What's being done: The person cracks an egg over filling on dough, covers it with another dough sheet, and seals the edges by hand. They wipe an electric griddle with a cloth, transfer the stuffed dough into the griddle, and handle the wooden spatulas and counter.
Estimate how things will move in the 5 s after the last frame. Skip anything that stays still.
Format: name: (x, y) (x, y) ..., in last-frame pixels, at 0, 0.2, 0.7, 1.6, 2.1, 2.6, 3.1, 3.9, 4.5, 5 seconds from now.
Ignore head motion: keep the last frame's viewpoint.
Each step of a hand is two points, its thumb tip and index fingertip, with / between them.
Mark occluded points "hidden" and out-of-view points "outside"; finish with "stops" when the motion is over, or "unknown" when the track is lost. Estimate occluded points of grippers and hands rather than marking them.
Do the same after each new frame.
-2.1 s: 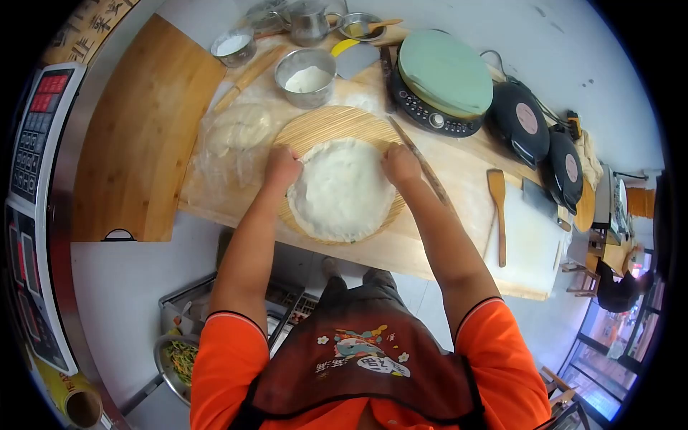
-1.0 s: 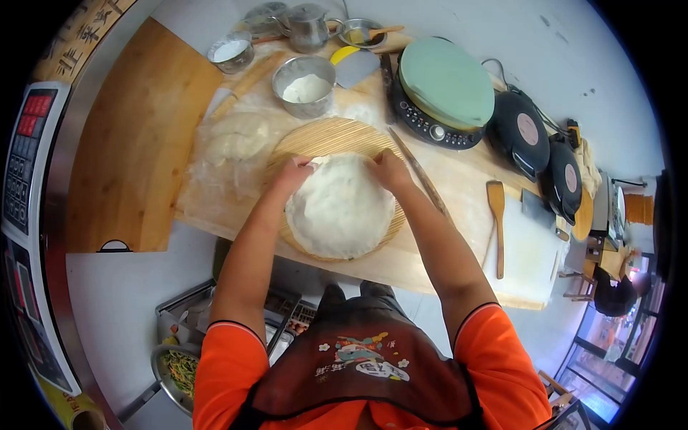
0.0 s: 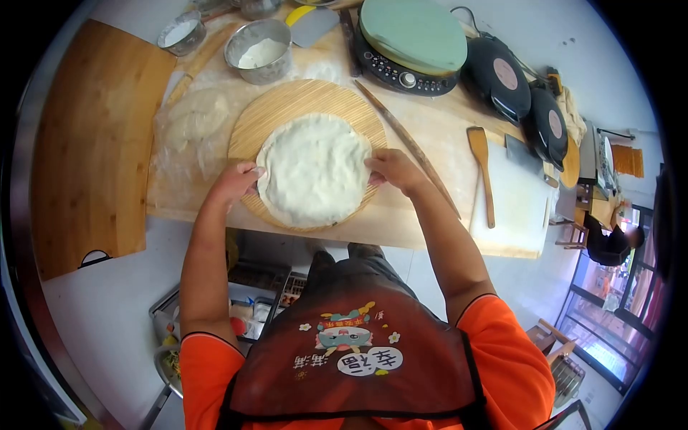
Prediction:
round stuffed dough: (314, 171) (313, 169) (313, 170) (313, 169) (317, 167) (381, 218) (528, 246) (516, 187) (506, 189) (505, 195)
round bamboo tray: (307, 155) (307, 155) (307, 155) (307, 155) (304, 153) (360, 202) (510, 242) (511, 191) (507, 194) (507, 201)
black electric griddle with hinged lid: (548, 127) (548, 127) (548, 127) (548, 127) (548, 127) (548, 127) (548, 127) (536, 118) (542, 96) (524, 83)
left hand: (263, 169)/(263, 173) (260, 173)/(261, 179) (280, 201)/(283, 205) (295, 217)/(295, 221) (239, 181)/(241, 179) (319, 291)/(323, 252) (476, 307)/(484, 282) (511, 267)/(505, 238) (521, 265)/(505, 239) (521, 270)/(509, 246)
right hand: (366, 159)/(368, 169) (362, 166)/(367, 180) (350, 197)/(346, 198) (348, 205)/(349, 213) (374, 195)/(366, 199) (457, 237)/(452, 236) (557, 278)/(552, 273) (555, 171)/(558, 164) (607, 94)/(606, 90) (590, 66)/(590, 60)

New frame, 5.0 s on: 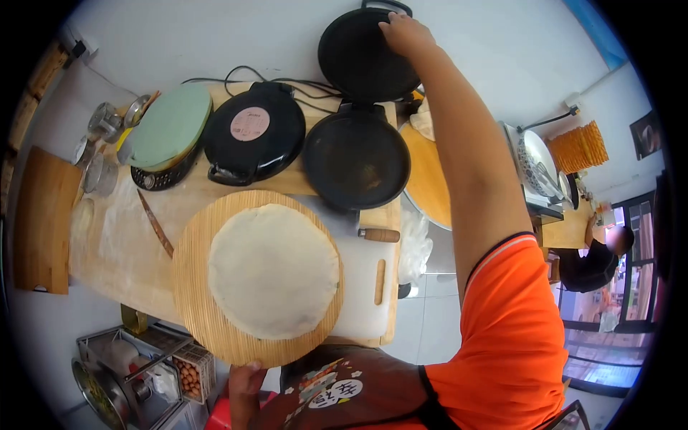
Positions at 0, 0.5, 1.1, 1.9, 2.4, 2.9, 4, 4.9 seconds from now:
yellow cloth: hidden hidden hidden hidden (88, 365) (91, 371) (266, 294) (322, 154)
left hand: (257, 364)/(252, 334) (255, 364)/(256, 337) (246, 350)/(256, 346) (93, 343)/(92, 340) (74, 360)/(73, 364) (85, 358)/(83, 358) (165, 318)/(167, 306) (183, 299)/(176, 283)
right hand: (386, 22)/(394, 16) (332, 266)/(310, 248) (306, 249)/(304, 243) (144, 312)/(131, 296) (149, 296)/(145, 284) (147, 297)/(143, 285) (256, 309)/(255, 296) (336, 168)/(333, 163)

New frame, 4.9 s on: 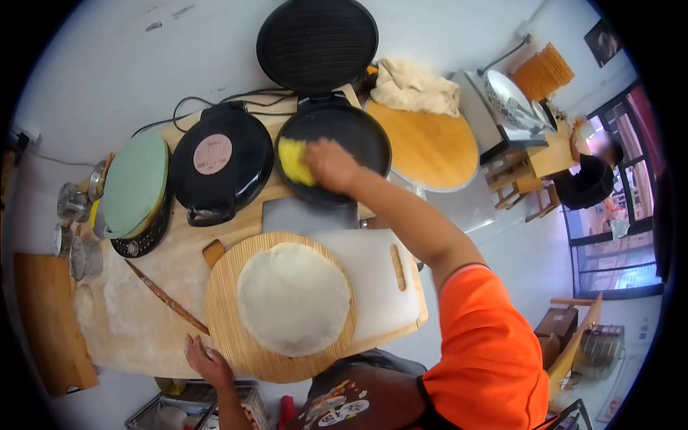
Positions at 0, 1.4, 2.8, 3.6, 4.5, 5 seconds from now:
yellow cloth: (296, 160) (292, 151) (294, 145) (330, 220) (117, 429) outside
left hand: (209, 353)/(197, 340) (208, 351)/(196, 338) (208, 351)/(196, 338) (208, 353)/(195, 340) (122, 424)/(114, 419) (124, 399)/(112, 392)
right hand: (315, 169)/(310, 165) (300, 137)/(297, 134) (301, 150)/(295, 139) (343, 184)/(322, 181) (169, 417)/(162, 412) (189, 410)/(187, 403)

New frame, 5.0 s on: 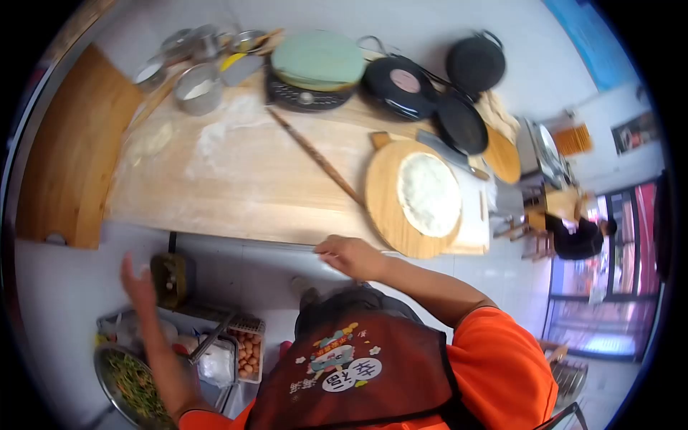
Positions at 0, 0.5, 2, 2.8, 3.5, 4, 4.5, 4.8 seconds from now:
round stuffed dough: (430, 193) (430, 193) (466, 172) (468, 127) (470, 119) (473, 118) (467, 124) (467, 124)
round bamboo tray: (414, 199) (414, 199) (458, 180) (468, 146) (477, 135) (486, 132) (498, 151) (464, 161)
left hand: (146, 266)/(132, 252) (406, 231)/(412, 205) (420, 189)/(417, 182) (440, 142)/(433, 137) (455, 119)/(452, 117) (468, 118)/(463, 115) (466, 134)/(460, 131) (428, 168)/(411, 152)
right hand: (324, 259)/(320, 252) (461, 240)/(455, 247) (504, 201)/(492, 196) (500, 164)/(489, 162) (501, 156)/(492, 153) (505, 154)/(497, 150) (514, 175)/(501, 170) (523, 165)/(511, 176)

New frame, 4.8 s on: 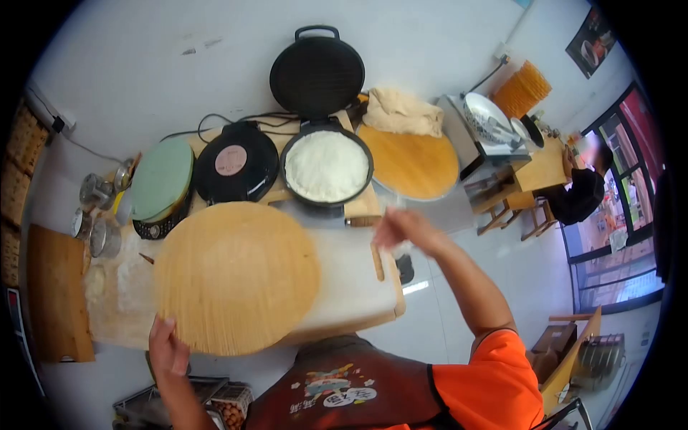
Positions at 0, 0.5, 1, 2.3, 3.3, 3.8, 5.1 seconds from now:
round bamboo tray: (237, 277) (177, 282) (180, 311) outside outside stops
black electric griddle with hinged lid: (321, 121) (321, 121) (321, 123) (327, 163) stops
left hand: (170, 322)/(171, 299) (167, 361)/(155, 345) (184, 381)/(171, 366) outside outside (448, 420)/(446, 410) (445, 354)/(443, 339)
right hand: (390, 205)/(377, 229) (341, 34)/(354, 39) (330, 37)/(335, 44) (210, 399)/(199, 397) (213, 376)/(212, 364) (410, 367)/(412, 363) (451, 405)/(459, 396)

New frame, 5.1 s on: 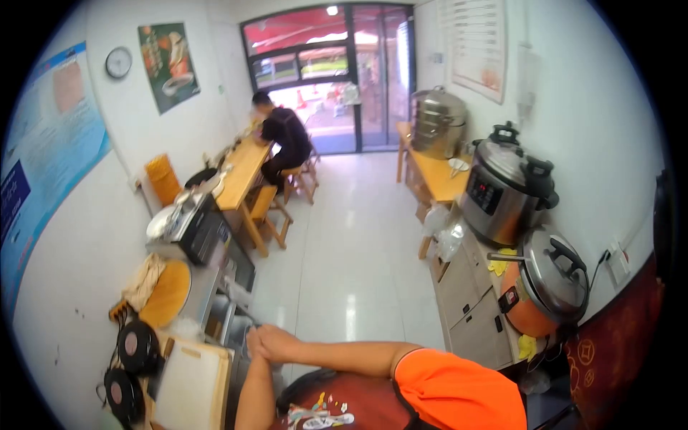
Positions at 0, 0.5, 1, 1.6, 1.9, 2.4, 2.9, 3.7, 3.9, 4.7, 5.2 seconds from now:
left hand: (268, 332)/(262, 329) (237, 294)/(221, 285) (241, 302)/(224, 292) (249, 312)/(236, 308) (249, 317)/(237, 313) (263, 333)/(257, 333) (280, 345)/(278, 346) (201, 418)/(187, 418) (198, 429)/(186, 427) outside outside
right hand: (256, 348)/(259, 338) (263, 328)/(260, 320) (259, 333)/(263, 325) (264, 328)/(267, 332) (261, 332)/(268, 335) (262, 352)/(260, 344) (259, 363)/(265, 357) (295, 352)/(298, 348) (298, 358)/(303, 355) (290, 391)/(296, 389) (290, 397)/(297, 394)

